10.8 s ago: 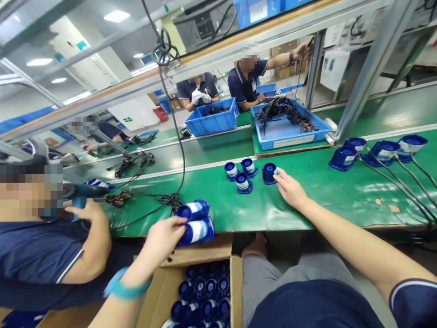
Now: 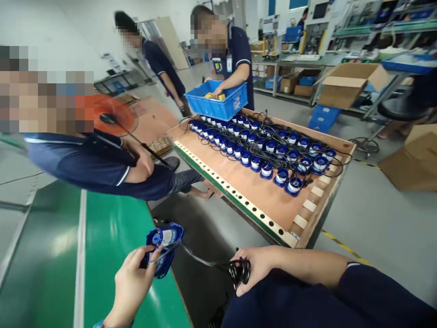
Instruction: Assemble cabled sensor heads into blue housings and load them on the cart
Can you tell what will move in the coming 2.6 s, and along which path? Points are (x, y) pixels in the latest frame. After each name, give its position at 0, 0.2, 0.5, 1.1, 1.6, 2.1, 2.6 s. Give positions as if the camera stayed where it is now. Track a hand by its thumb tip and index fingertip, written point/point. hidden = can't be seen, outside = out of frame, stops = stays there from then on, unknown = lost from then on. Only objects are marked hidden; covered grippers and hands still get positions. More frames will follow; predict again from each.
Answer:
pair of blue housings with black cables: (164, 248) (188, 230) (196, 197) (184, 143) (184, 134) (186, 141) (174, 128)
left hand: (160, 250)/(155, 250) (183, 236)/(181, 233) (197, 204)/(197, 204) (188, 152)/(189, 153) (184, 141)/(186, 139) (180, 142)/(182, 133) (191, 139)/(184, 134)
right hand: (241, 307)/(236, 287) (248, 263)/(247, 264) (235, 189)/(236, 199) (199, 164)/(202, 164) (188, 152)/(191, 152) unknown

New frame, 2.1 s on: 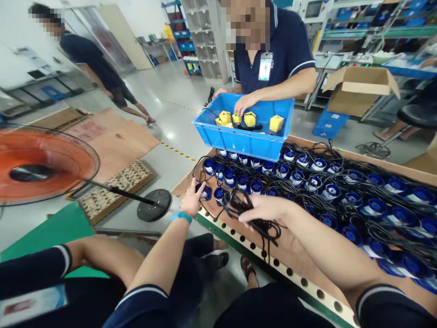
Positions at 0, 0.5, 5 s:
pair of blue housings with black cables: (212, 194) (206, 192) (202, 191)
left hand: (203, 198)/(203, 184) (224, 194)/(210, 188) outside

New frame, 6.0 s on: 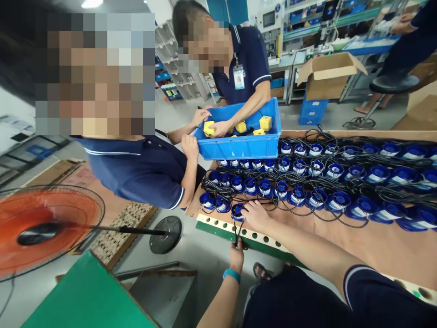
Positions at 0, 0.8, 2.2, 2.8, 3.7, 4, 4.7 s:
right hand: (244, 214)/(243, 214) (267, 247)/(259, 239) (258, 205)/(253, 202) (243, 202)/(241, 200) (324, 314)/(322, 305) outside outside

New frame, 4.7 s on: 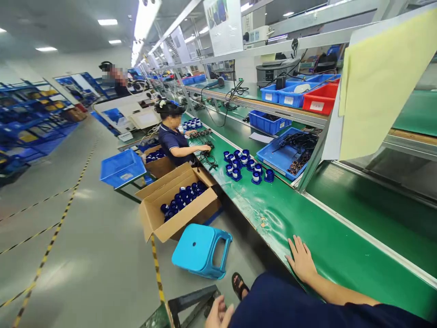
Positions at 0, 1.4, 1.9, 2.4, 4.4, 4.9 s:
sensor head with black cable: hidden (211, 128) (211, 128) (211, 128) (226, 158) (222, 168)
left hand: (231, 292)/(227, 287) (205, 147)/(208, 152) (202, 160)/(204, 162) (208, 189)/(210, 186) unknown

